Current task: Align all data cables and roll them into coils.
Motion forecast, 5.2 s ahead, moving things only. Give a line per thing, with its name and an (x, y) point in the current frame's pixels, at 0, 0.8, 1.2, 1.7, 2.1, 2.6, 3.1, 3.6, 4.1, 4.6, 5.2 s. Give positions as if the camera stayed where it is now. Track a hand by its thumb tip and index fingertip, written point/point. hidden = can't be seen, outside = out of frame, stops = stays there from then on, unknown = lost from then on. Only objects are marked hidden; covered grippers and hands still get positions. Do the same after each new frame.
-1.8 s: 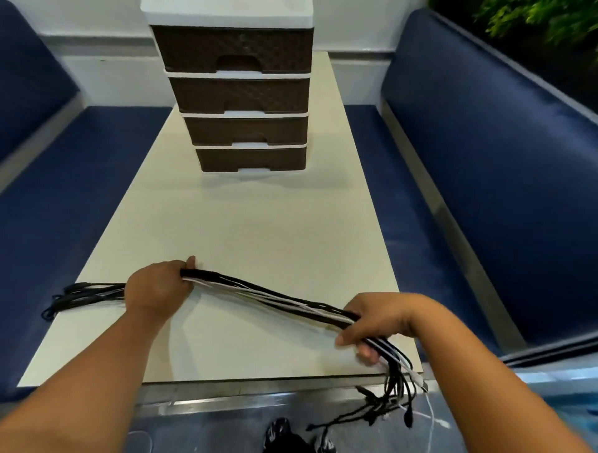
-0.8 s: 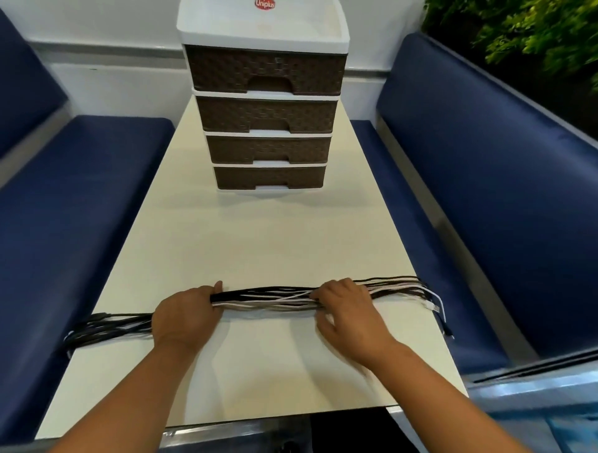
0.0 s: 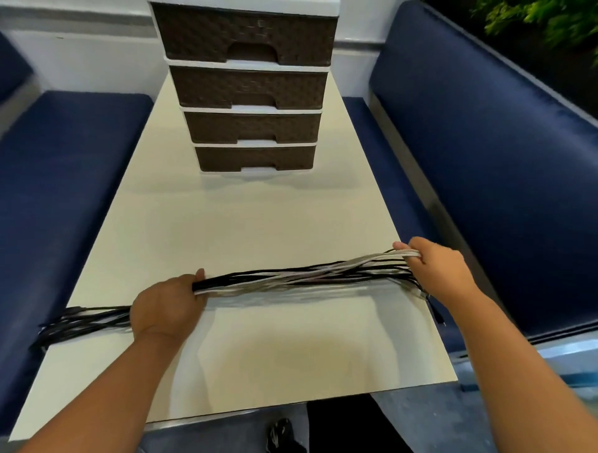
right hand: (399, 245)/(417, 263) (436, 264)/(422, 238) (299, 275)/(286, 264) (364, 263)/(380, 262) (388, 231)/(418, 252) (404, 238)/(408, 239) (399, 269)/(428, 273) (327, 285)/(323, 279) (361, 280)/(395, 275) (449, 288)/(432, 271) (299, 298)/(317, 302)

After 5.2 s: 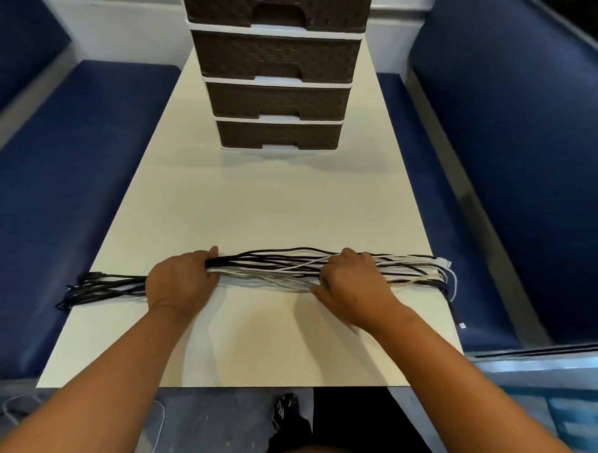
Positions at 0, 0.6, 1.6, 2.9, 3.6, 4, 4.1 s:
right hand: (312, 284)/(331, 290) (437, 255)/(465, 263) (321, 272)/(330, 275) (413, 237)/(441, 255) (505, 236)/(493, 274) (482, 257)/(492, 274) (484, 271)/(488, 280)

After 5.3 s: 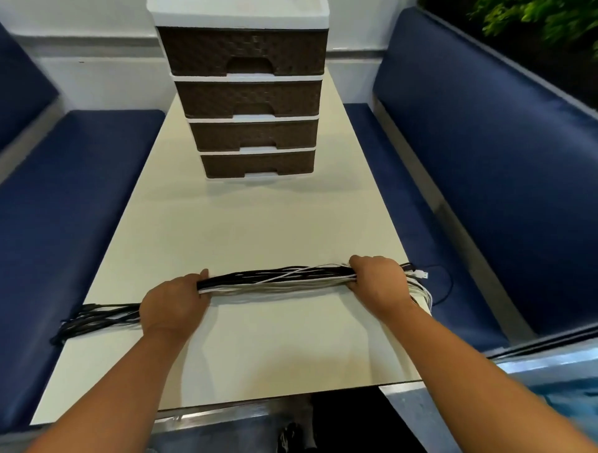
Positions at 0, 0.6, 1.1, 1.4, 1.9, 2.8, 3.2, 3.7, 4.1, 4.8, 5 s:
bundle of black and white data cables: (254, 279) (291, 276) (293, 284) (300, 283) (317, 279) (302, 276) (299, 279) (286, 282) (282, 283) (297, 276) (297, 279)
left hand: (205, 271)/(203, 283) (309, 316)/(295, 247) (353, 272)/(334, 285) (350, 267)/(335, 285) (341, 271)/(324, 274) (346, 264)/(327, 278) (346, 268)/(326, 278) (342, 266)/(327, 279) (341, 266)/(325, 280) (335, 276)/(327, 270) (334, 280)/(327, 277)
right hand: (350, 279)/(360, 276) (351, 278)/(354, 275) (427, 259)/(425, 228) (455, 273)/(457, 287) (507, 249)/(534, 273) (437, 267)/(459, 268) (481, 270)/(473, 270) (468, 292)/(468, 289) (399, 247)/(387, 241) (397, 248)/(424, 256) (398, 245)/(416, 245)

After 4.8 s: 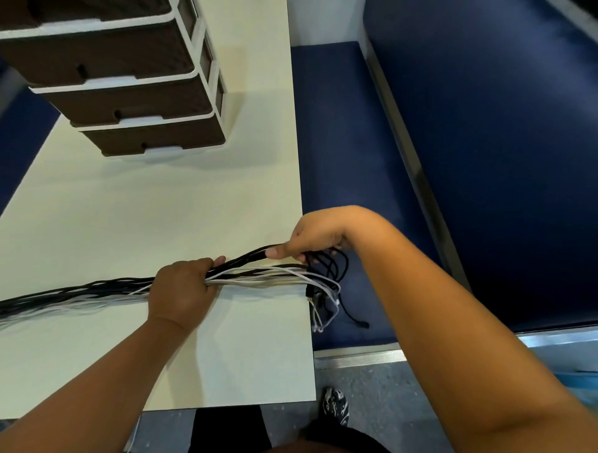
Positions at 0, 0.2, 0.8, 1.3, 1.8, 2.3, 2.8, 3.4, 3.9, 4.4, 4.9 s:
bundle of black and white data cables: (129, 289) (133, 290) (135, 291) (135, 290) (133, 291) (136, 293) (128, 291) (116, 288) (112, 295) (104, 301) (99, 299)
left hand: (216, 276)/(215, 267) (216, 280)/(213, 275) (218, 273)/(216, 263) (218, 265)/(211, 271) (218, 268)/(212, 268) (217, 271)/(213, 263) (209, 270)/(208, 263) (212, 281)/(210, 272) (197, 306)/(181, 296) (185, 296)/(176, 294) (174, 295)/(179, 284)
right hand: (263, 252)/(305, 259) (273, 246)/(300, 244) (376, 255)/(403, 258) (369, 295)/(369, 297) (323, 330)/(324, 332) (425, 279)/(403, 262) (301, 281)/(299, 262) (258, 292)/(246, 277) (233, 255)/(251, 270) (258, 277)/(251, 272) (264, 269)/(270, 270)

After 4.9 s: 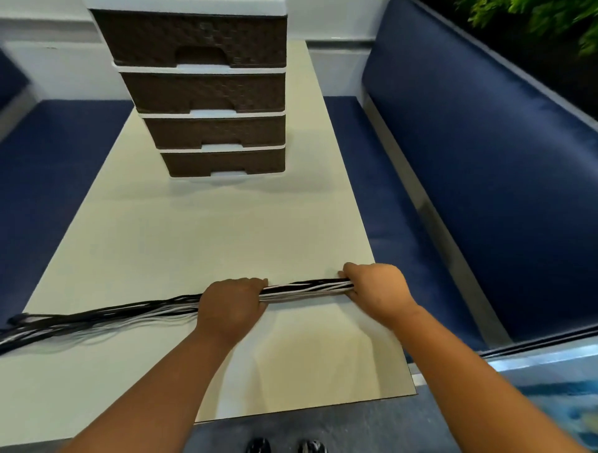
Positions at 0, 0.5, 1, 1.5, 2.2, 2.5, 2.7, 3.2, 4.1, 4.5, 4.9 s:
bundle of black and white data cables: (192, 305) (202, 303) (214, 299) (206, 296) (194, 298) (193, 299) (190, 299) (181, 302) (153, 313) (120, 317) (39, 347)
left hand: (259, 302)/(260, 293) (256, 300)/(253, 293) (192, 293)/(173, 308) (190, 284)/(186, 282) (146, 301)/(140, 297) (113, 306)/(102, 304) (82, 305)/(62, 318) (89, 305)/(79, 311) outside outside outside
right hand: (345, 277)/(351, 279) (289, 308)/(289, 291) (289, 293)/(291, 289) (250, 308)/(235, 269) (216, 291)/(220, 303) (219, 290)/(222, 301) (217, 290)/(222, 296) (126, 321)/(125, 304) (114, 302)/(122, 321) (93, 324)/(114, 314) outside

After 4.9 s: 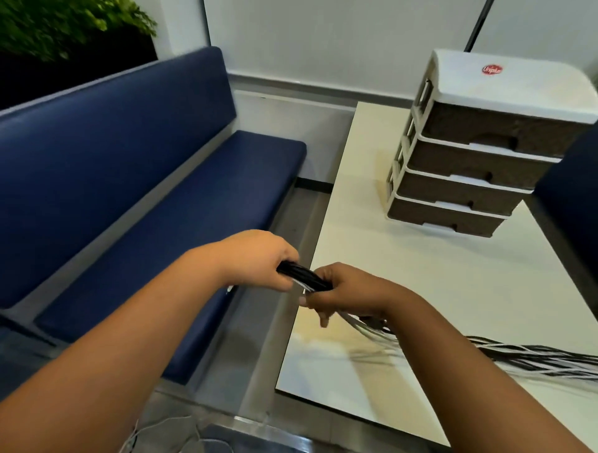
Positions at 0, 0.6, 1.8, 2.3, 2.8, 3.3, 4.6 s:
bundle of black and white data cables: (472, 347) (428, 362) (428, 341) (444, 340) (402, 327) (424, 330) (442, 319)
left hand: (287, 279)/(280, 276) (303, 268)/(325, 291) (305, 258)/(332, 259) (318, 253)/(334, 235) (348, 255)/(355, 270) (355, 256)/(358, 272) (330, 253)/(332, 239)
right hand: (298, 304)/(310, 304) (302, 308)/(303, 316) (304, 272)/(305, 270) (300, 234)/(304, 238) (333, 254)/(334, 238) (353, 241)/(335, 236) (423, 319)/(440, 334)

